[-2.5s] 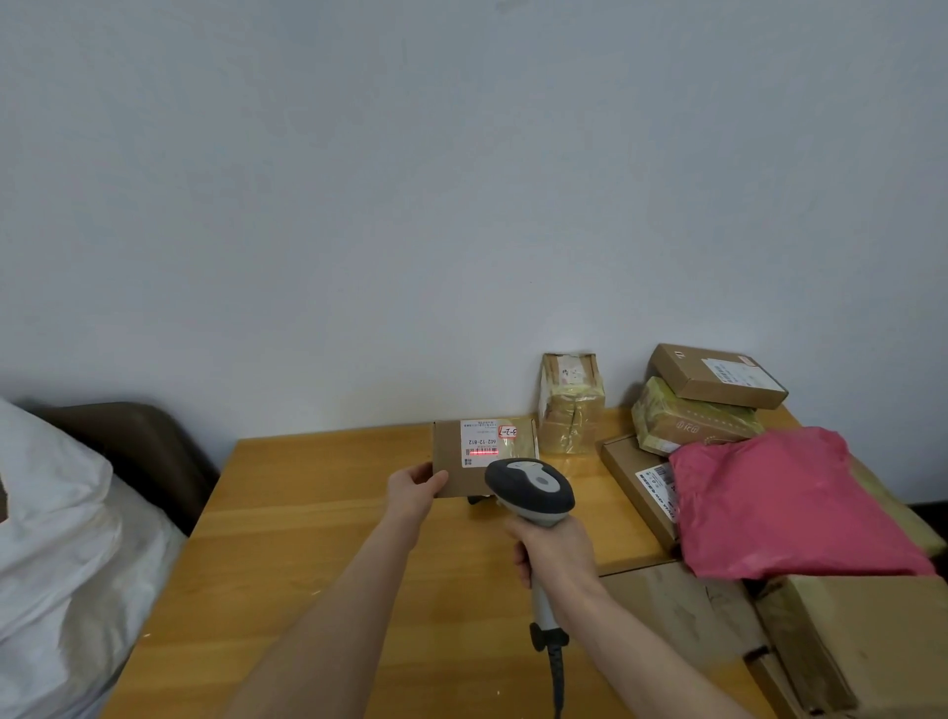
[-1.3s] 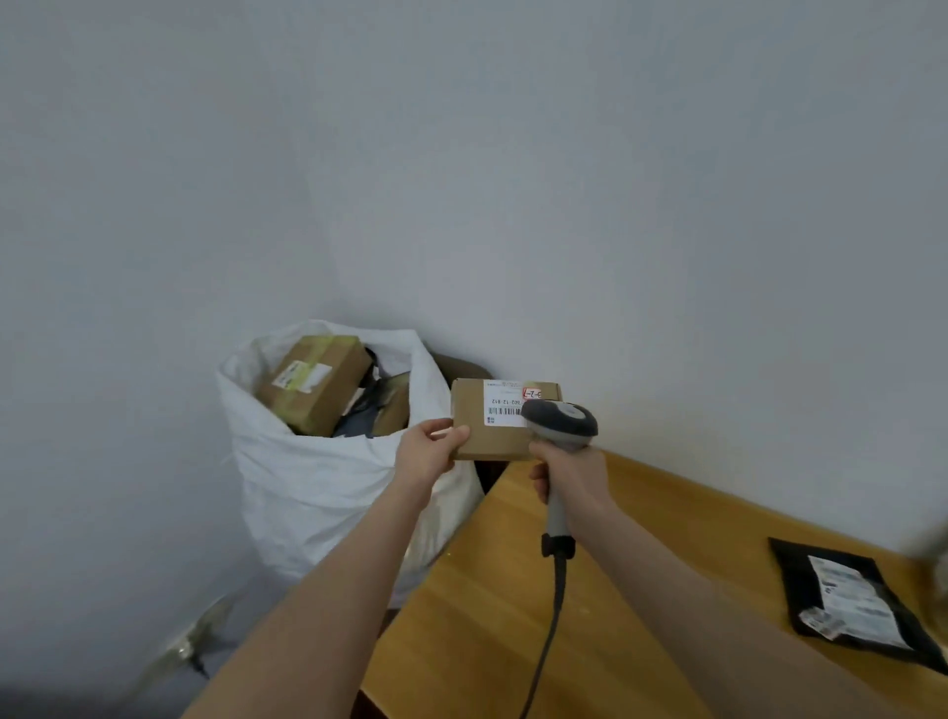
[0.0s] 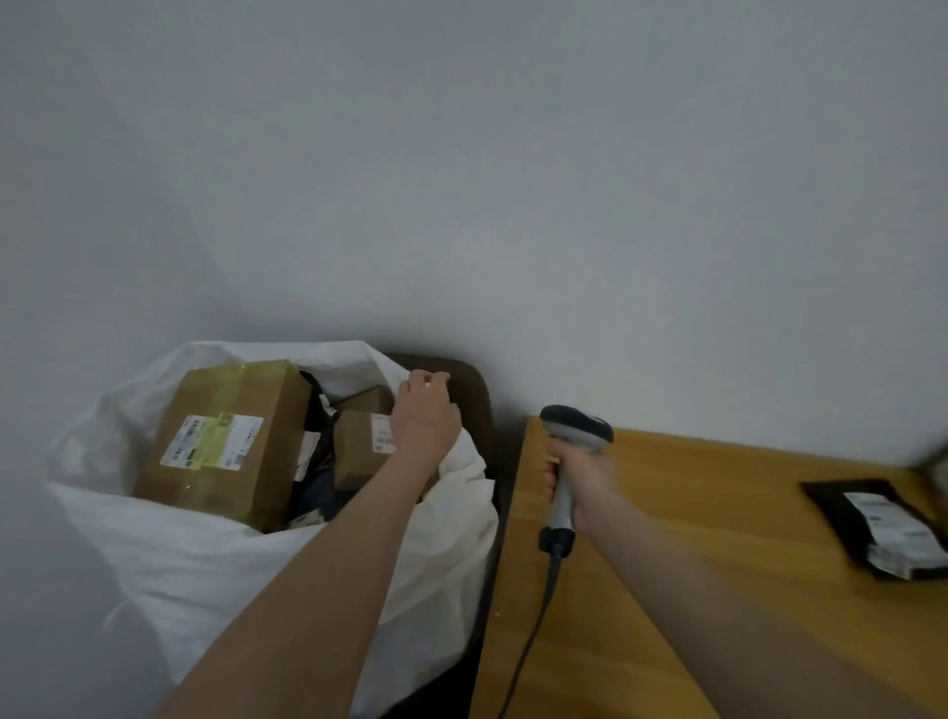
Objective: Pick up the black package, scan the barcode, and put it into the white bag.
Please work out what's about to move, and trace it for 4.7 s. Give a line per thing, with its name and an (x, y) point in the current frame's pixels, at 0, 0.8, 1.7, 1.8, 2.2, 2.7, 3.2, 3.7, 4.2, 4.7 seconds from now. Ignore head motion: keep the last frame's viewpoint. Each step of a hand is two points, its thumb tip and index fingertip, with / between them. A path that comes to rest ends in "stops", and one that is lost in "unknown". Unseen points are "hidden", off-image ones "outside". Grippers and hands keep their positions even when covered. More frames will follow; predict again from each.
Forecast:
gray handheld barcode scanner: (570, 457) outside outside outside (898, 554) (844, 609) (858, 614) (835, 609) (584, 461) (469, 455)
black plastic package: (886, 529) (894, 531) (828, 524) (806, 515) (723, 499) (671, 489) (670, 495) (653, 491) (462, 418) (348, 455)
left hand: (449, 397)/(442, 370) (927, 553)/(855, 533) (827, 521)/(818, 511) (813, 493)/(797, 486) (704, 477)/(704, 471) (657, 479)/(656, 468) (652, 486)/(648, 473) (636, 483)/(623, 466) (430, 415)/(430, 410) (307, 454)/(300, 442)
right hand: (544, 452)/(546, 459) outside (933, 550)/(947, 554) (908, 545)/(926, 549) (841, 535)/(858, 532) (787, 592)/(789, 610) (798, 605)/(808, 625) (773, 601)/(791, 624) (546, 466)/(548, 472) (437, 455)/(442, 460)

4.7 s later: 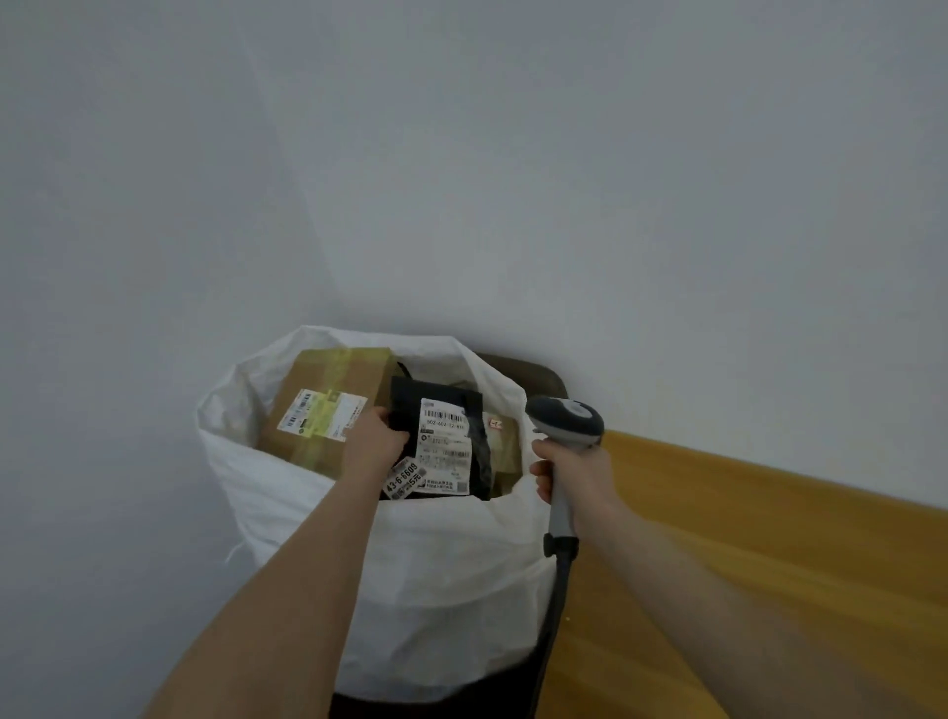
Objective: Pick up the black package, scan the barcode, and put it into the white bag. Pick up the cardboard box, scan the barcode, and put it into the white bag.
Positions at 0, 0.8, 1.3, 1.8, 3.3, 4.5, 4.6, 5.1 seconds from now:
gray handheld barcode scanner: (564, 451) outside outside outside outside outside outside outside
narrow tape-wrapped cardboard box: outside outside outside outside outside outside (931, 586) (802, 555)
left hand: (405, 434)/(397, 423) (947, 508)/(941, 467) outside outside (936, 628)/(933, 603) outside/(905, 590) (927, 627)/(879, 585) (797, 596)/(748, 547)
right hand: (533, 447)/(537, 452) outside outside outside outside outside outside outside

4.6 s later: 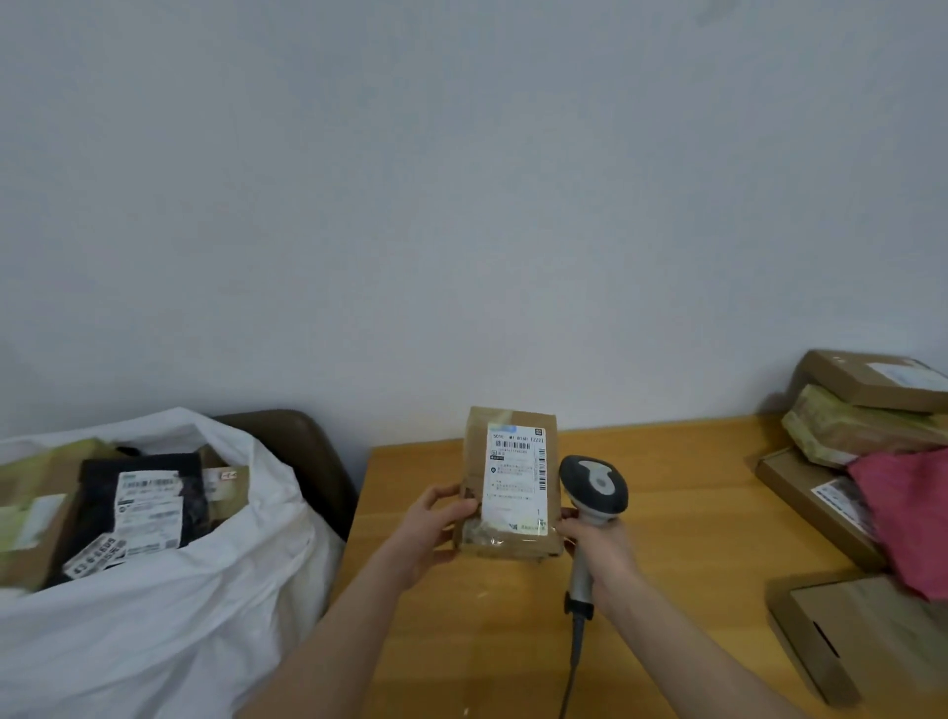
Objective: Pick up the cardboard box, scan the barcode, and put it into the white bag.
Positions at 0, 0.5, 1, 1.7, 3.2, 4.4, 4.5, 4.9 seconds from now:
gray handheld barcode scanner: (591, 516) (501, 543) (477, 531) (260, 461) (271, 473) outside outside outside
narrow tape-wrapped cardboard box: (511, 482) (454, 492) (442, 490) (166, 433) (123, 447) hidden hidden hidden
left hand: (481, 510)/(470, 494) (425, 524)/(405, 501) (410, 520)/(392, 499) (109, 460)/(80, 457) (138, 453)/(134, 429) outside/(795, 666) outside/(874, 695) outside
right hand: (554, 529)/(559, 520) (466, 533)/(465, 547) (441, 532)/(439, 541) (222, 473)/(230, 477) (235, 470)/(250, 478) outside outside outside

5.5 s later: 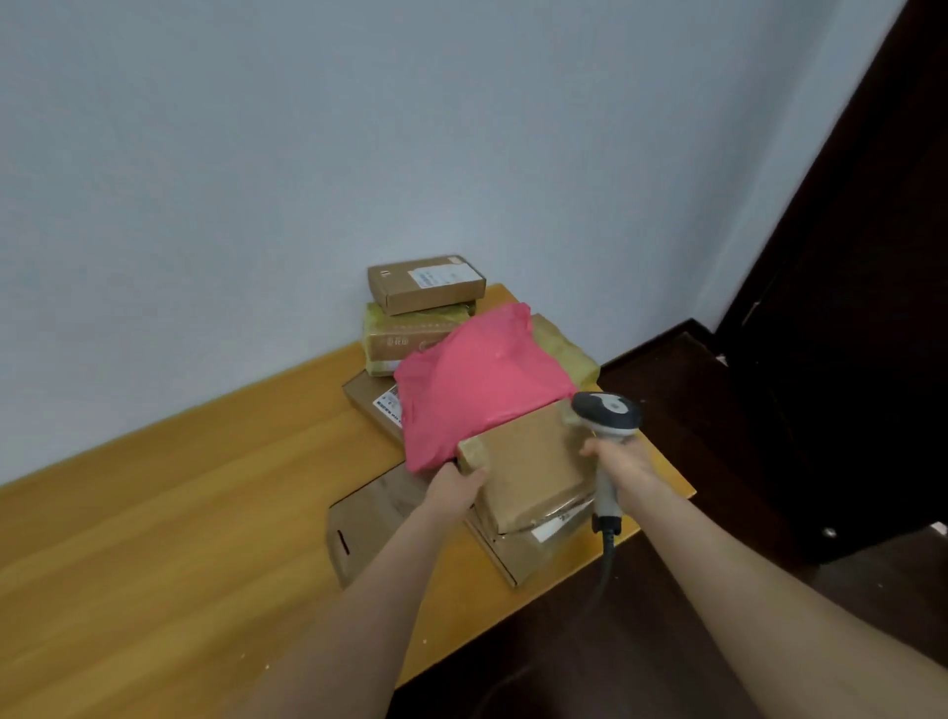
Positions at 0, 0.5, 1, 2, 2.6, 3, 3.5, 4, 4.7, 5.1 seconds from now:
gray handheld barcode scanner: (607, 439) (540, 438) (360, 429) (194, 525) (145, 465) (137, 483) (158, 509) (165, 529) (46, 527) (28, 527)
wide brown cardboard box with taped edges: (530, 465) (421, 476) (241, 469) (95, 528) (128, 549) (147, 550) (135, 597) (106, 577) (35, 520) (45, 517)
left hand: (499, 467)/(476, 476) (324, 433)/(347, 463) (140, 525)/(146, 473) (3, 578)/outside (73, 573)/(82, 608) (59, 570)/(48, 546) (30, 613)/(64, 656) (50, 590)/(58, 597) outside (3, 546)/outside
right hand: (581, 453)/(592, 445) (509, 430)/(509, 445) (341, 400)/(346, 423) (149, 551)/(165, 545) (132, 493)/(134, 484) (124, 507)/(130, 499) (146, 535)/(153, 528) (134, 554)/(144, 548) (1, 551)/(9, 556) outside

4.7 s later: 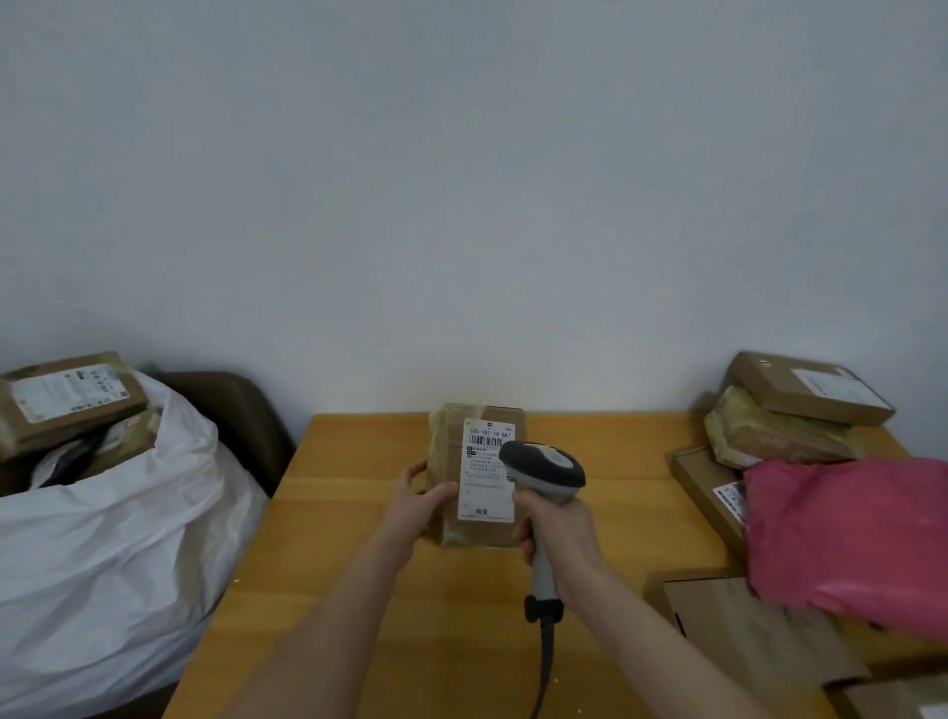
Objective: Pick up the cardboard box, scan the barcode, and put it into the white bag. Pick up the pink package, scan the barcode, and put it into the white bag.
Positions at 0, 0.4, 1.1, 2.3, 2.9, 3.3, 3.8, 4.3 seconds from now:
gray handheld barcode scanner: (542, 501) (542, 498) (339, 449) (122, 477) (140, 489) (233, 565) outside outside
wide brown cardboard box with taped edges: (477, 474) (479, 474) (306, 456) (113, 446) (92, 489) (95, 474) stops
left hand: (462, 490)/(433, 466) (461, 486)/(432, 467) (254, 473)/(232, 469) (2, 477)/outside (39, 454)/(56, 440) (205, 475)/(228, 456) (554, 633)/(570, 597) (831, 663)/(801, 588)
right hand: (513, 504)/(510, 510) (509, 503)/(510, 514) (305, 455)/(309, 460) (78, 471)/(117, 475) (107, 471)/(125, 488) (223, 549)/(205, 573) outside outside

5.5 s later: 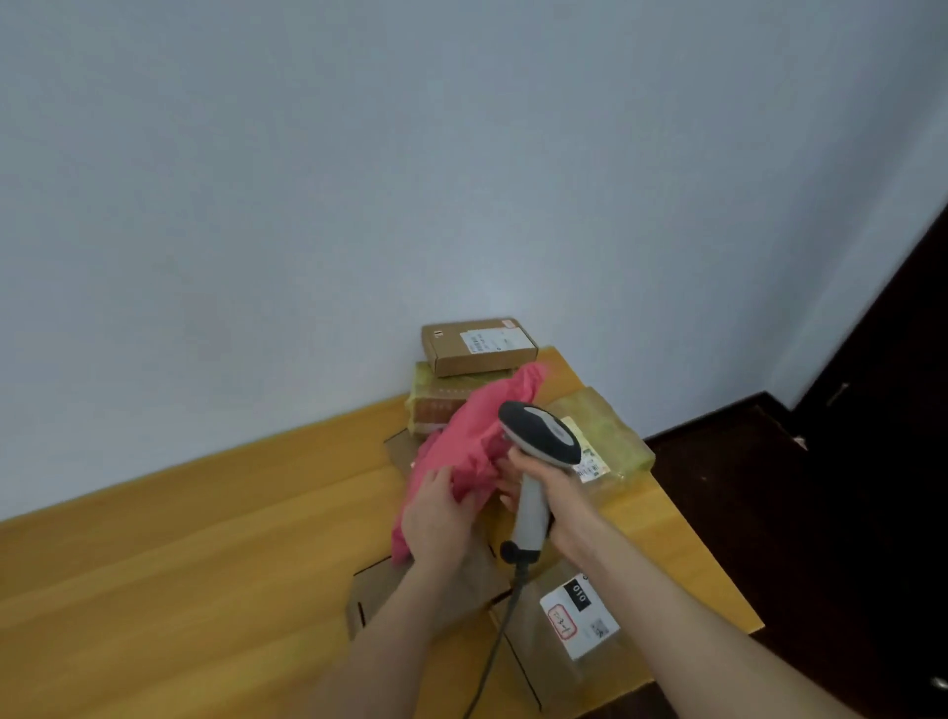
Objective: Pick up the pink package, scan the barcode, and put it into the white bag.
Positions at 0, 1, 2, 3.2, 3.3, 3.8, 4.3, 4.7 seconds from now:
gray handheld barcode scanner: (536, 464) (260, 489) (198, 556) (169, 541) (162, 550) (139, 562) (150, 557) (154, 571)
pink plastic package: (468, 448) (235, 484) (230, 584) (218, 518) (219, 520) (216, 528) (206, 536) (222, 545)
left hand: (481, 481)/(466, 474) (55, 485)/(77, 481) (106, 633)/(104, 683) (93, 556)/(92, 557) (94, 557)/(96, 558) (89, 571)/(85, 572) (82, 581)/(78, 581) (92, 585)/(96, 585)
right hand: (503, 459)/(503, 458) (214, 486)/(237, 479) (157, 567)/(186, 555) (132, 546)/(129, 565) (126, 559)/(123, 578) (97, 582)/(96, 599) (104, 577)/(107, 589) (115, 590)/(113, 604)

